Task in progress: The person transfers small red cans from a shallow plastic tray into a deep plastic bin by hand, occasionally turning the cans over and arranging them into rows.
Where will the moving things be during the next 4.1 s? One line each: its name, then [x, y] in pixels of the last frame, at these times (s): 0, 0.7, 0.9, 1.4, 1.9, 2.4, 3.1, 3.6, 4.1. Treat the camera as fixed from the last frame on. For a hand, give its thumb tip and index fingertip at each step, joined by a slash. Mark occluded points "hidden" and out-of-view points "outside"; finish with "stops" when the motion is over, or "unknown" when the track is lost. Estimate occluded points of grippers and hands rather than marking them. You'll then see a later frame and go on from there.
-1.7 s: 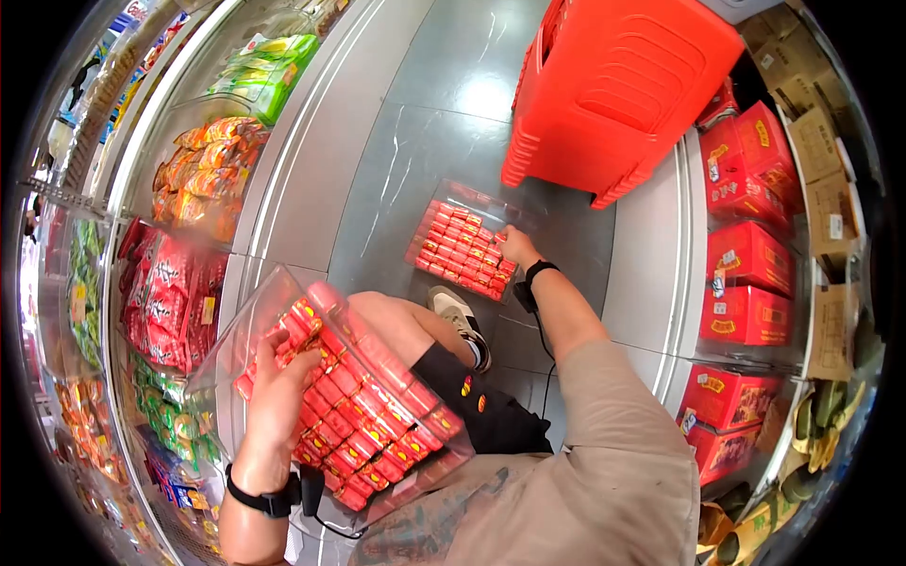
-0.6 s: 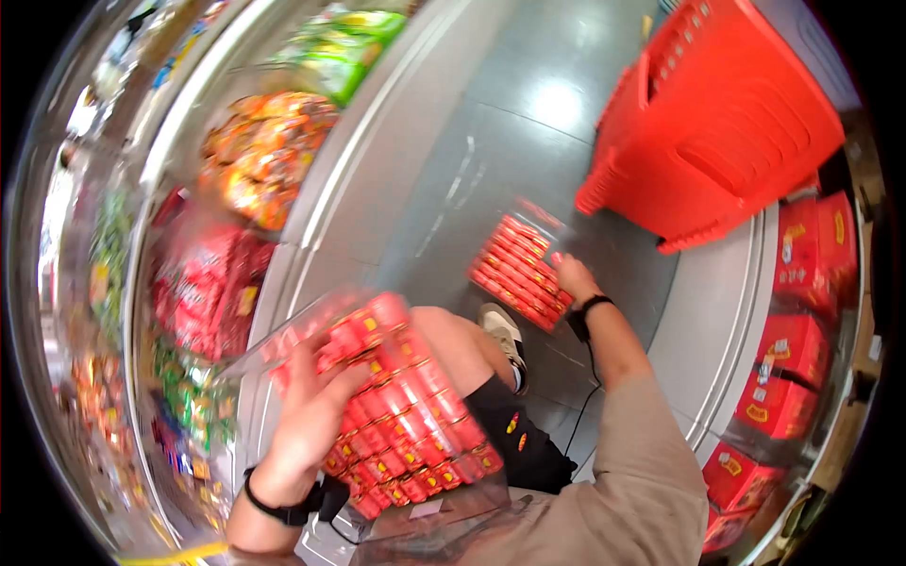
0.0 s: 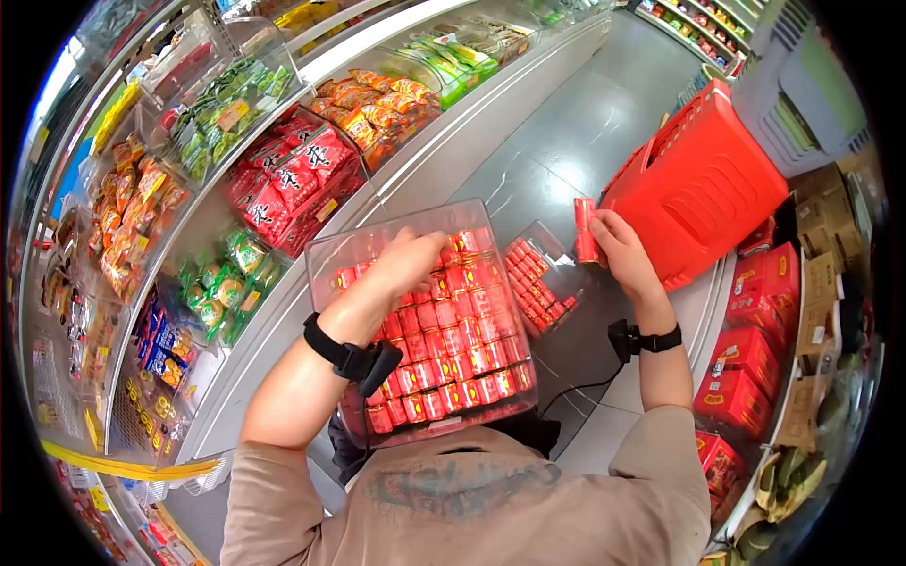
deep clear plastic bin: [422, 325] [426, 356] [425, 345] [425, 331] [427, 333] [426, 345] [429, 343] [433, 352] [422, 332]
stacked pair of small red cans: [585, 231] [453, 273] [467, 261] [488, 261] [485, 256] [480, 242] [482, 251] [466, 256] hidden
left hand: [440, 241]/[433, 246] [410, 248]/[419, 256] [407, 263]/[422, 268] [404, 250]/[407, 254] [401, 252]/[409, 258] [413, 253]/[423, 260] [421, 249]/[428, 261] [425, 236]/[424, 247] [384, 265]/[385, 269]
right hand: [592, 220]/[582, 221] [444, 251]/[452, 240] [462, 232]/[464, 236] [484, 235]/[477, 243] [482, 269]/[475, 240] [490, 269]/[479, 223] [487, 279]/[479, 232] [476, 282]/[467, 227] [472, 263]/[475, 216]

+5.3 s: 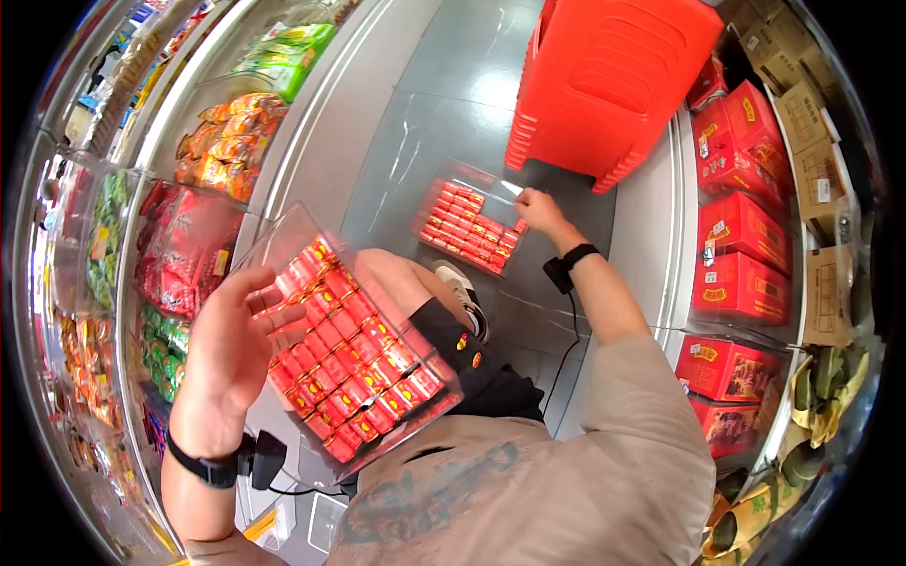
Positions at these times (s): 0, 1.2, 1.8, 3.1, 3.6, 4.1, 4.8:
small red can: hidden hidden [506, 235] [320, 265] [220, 324] hidden hidden
small red can: hidden hidden [506, 244] [354, 262] [310, 273] [310, 285] [323, 279]
left hand: [257, 266]/[275, 272] [309, 193]/[328, 210] [305, 198]/[327, 210] [315, 286]/[297, 188] [212, 310]/[214, 312] [255, 309]/[256, 309] [245, 307]/[256, 307]
right hand: [516, 205]/[519, 201] [510, 211]/[513, 209] [507, 227]/[506, 225] [336, 266]/[327, 239] [273, 264]/[293, 248] [288, 291]/[302, 275] [327, 311]/[310, 259]

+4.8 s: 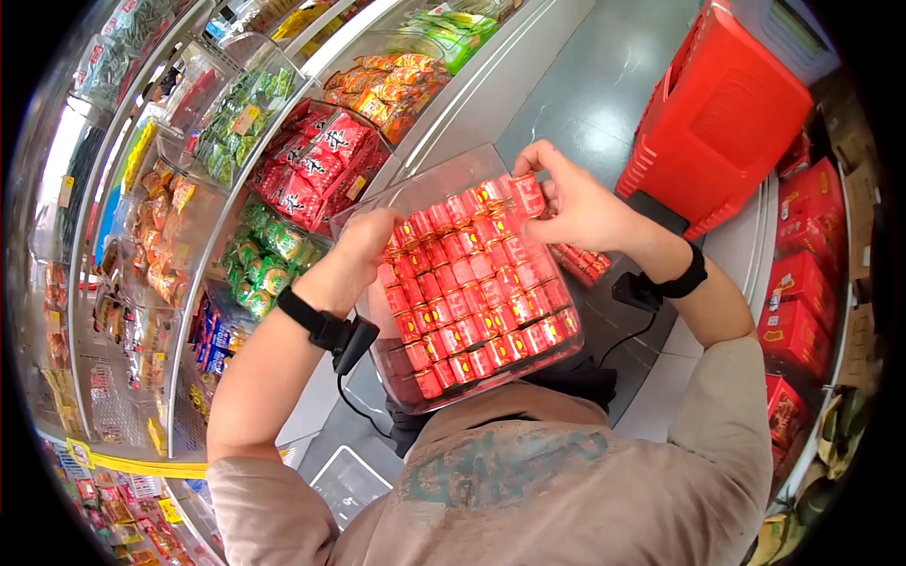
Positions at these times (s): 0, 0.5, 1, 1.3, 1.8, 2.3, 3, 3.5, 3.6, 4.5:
deep clear plastic bin: [462, 280] [462, 280] [457, 282] [455, 283] [470, 269] [481, 247] [480, 245] [468, 250] [467, 249] [455, 282]
small red can: [528, 197] [504, 211] hidden hidden hidden hidden hidden hidden hidden hidden
small red can: hidden hidden hidden hidden hidden [587, 209] [589, 211] [590, 214] [595, 206] [486, 186]
small red can: hidden hidden hidden hidden hidden hidden [595, 213] [596, 213] [602, 206] [509, 161]
left hand: [404, 217]/[412, 221] [519, 206]/[511, 200] [506, 221]/[502, 233] [509, 229]/[512, 224] [523, 218]/[527, 208] [520, 177]/[516, 182] [519, 183]/[512, 185] [507, 176]/[504, 179] [497, 172]/[497, 171] [484, 174]/[489, 186]
right hand: [524, 223]/[520, 179] [514, 234]/[494, 183] [609, 203]/[611, 186] [617, 215]/[620, 211] [590, 221]/[598, 212] [588, 224]/[582, 212] [584, 222]/[587, 215] [588, 217]/[595, 212] [593, 209]/[596, 207] [500, 181]/[509, 165]

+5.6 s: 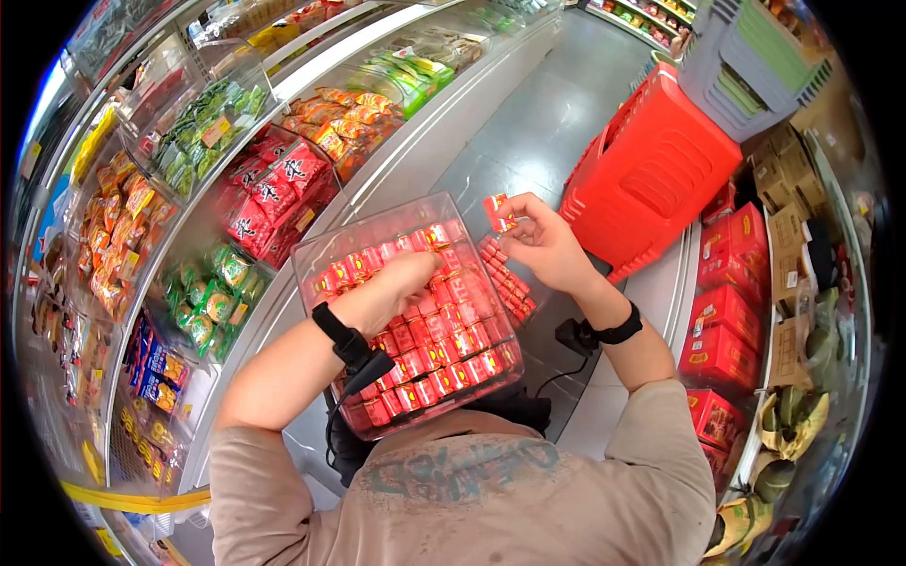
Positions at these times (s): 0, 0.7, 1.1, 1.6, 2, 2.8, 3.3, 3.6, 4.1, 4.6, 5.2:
deep clear plastic bin: [411, 316] [409, 314] [409, 313] [423, 303] [432, 281] [415, 271] [405, 309] [407, 314] stops
small red can: [500, 214] [457, 257] hidden hidden hidden hidden hidden hidden hidden hidden hidden
stacked pair of small red cans: hidden hidden hidden hidden [522, 283] [526, 266] [544, 216] [535, 226] [533, 236] [481, 252] [453, 260]
left hand: [443, 259]/[442, 270] [434, 270]/[440, 275] [421, 272]/[432, 275] [440, 266]/[433, 266] [444, 255]/[434, 249] [429, 233]/[430, 238] [419, 250]/[402, 257] [427, 243]/[429, 251] [435, 254]/[444, 264] [445, 227]/[450, 235] [434, 256]/[426, 271]
right hand: [500, 242]/[500, 215] [467, 248]/[468, 208] [507, 242]/[513, 212] [531, 282]/[536, 278] [521, 281]/[525, 278] [525, 264]/[529, 263] [551, 215]/[542, 208] [543, 230]/[532, 218] [541, 243]/[530, 227] [490, 257]/[483, 252] [465, 256]/[465, 246]

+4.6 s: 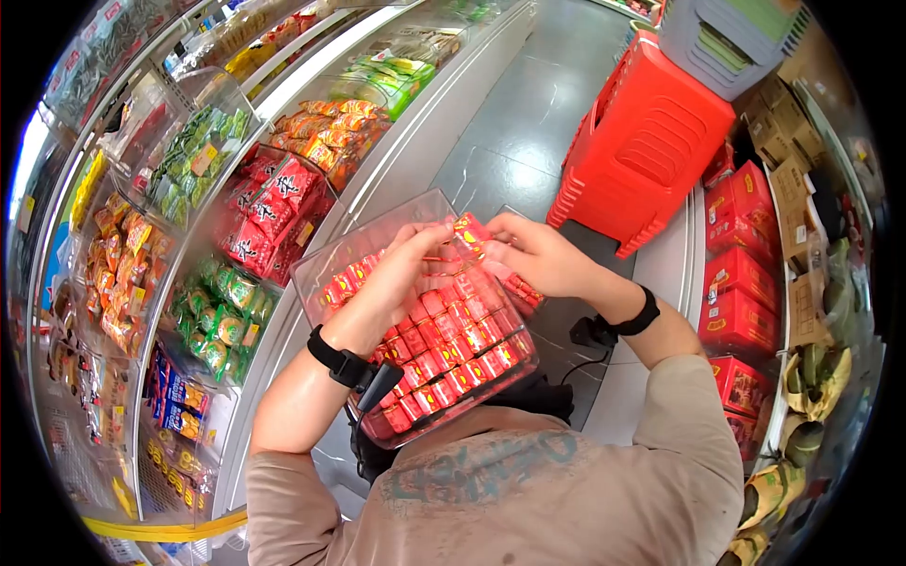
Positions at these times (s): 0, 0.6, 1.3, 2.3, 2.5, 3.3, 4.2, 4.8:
stacked pair of small red cans: [478, 243] [452, 255] [468, 250] [466, 232] [450, 231] hidden hidden hidden
left hand: [439, 223]/[446, 230] [434, 253]/[428, 270] [410, 279]/[416, 279] [411, 245]/[413, 256] [407, 216]/[413, 227] [392, 282]/[394, 284] [432, 275]/[414, 266] [451, 203]/[447, 210]
right hand: [488, 247]/[481, 243] [463, 249]/[463, 240] [470, 252]/[470, 244] [475, 256]/[459, 212] [458, 260]/[440, 210] [501, 231]/[495, 207] [532, 270]/[537, 265] [530, 271]/[531, 271]

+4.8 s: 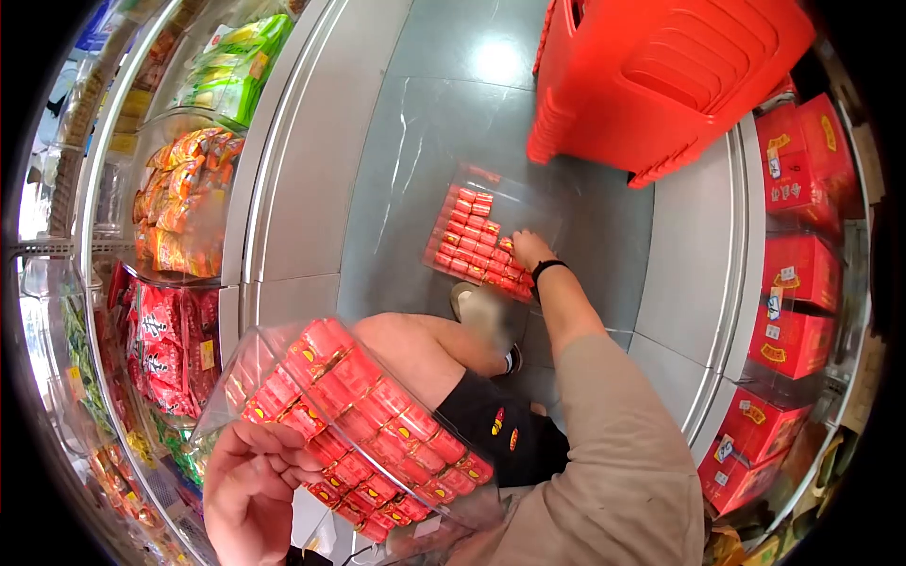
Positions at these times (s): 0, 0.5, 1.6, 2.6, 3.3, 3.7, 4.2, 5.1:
stacked pair of small red cans: [511, 246] [489, 239] [301, 509] outside outside hidden hidden hidden
left hand: [256, 462]/[268, 440] [176, 461]/[188, 462] [285, 449]/[290, 458] outside/[227, 556] [282, 441]/[285, 437] [273, 453]/[280, 448] outside [217, 402]/[252, 400]
right hand: [517, 242]/[517, 238] [492, 240]/[489, 225] [299, 509]/[278, 475] [235, 551]/[238, 533] [279, 565]/[273, 538] [351, 550]/[349, 511] [526, 234]/[528, 224] [529, 261]/[525, 254]

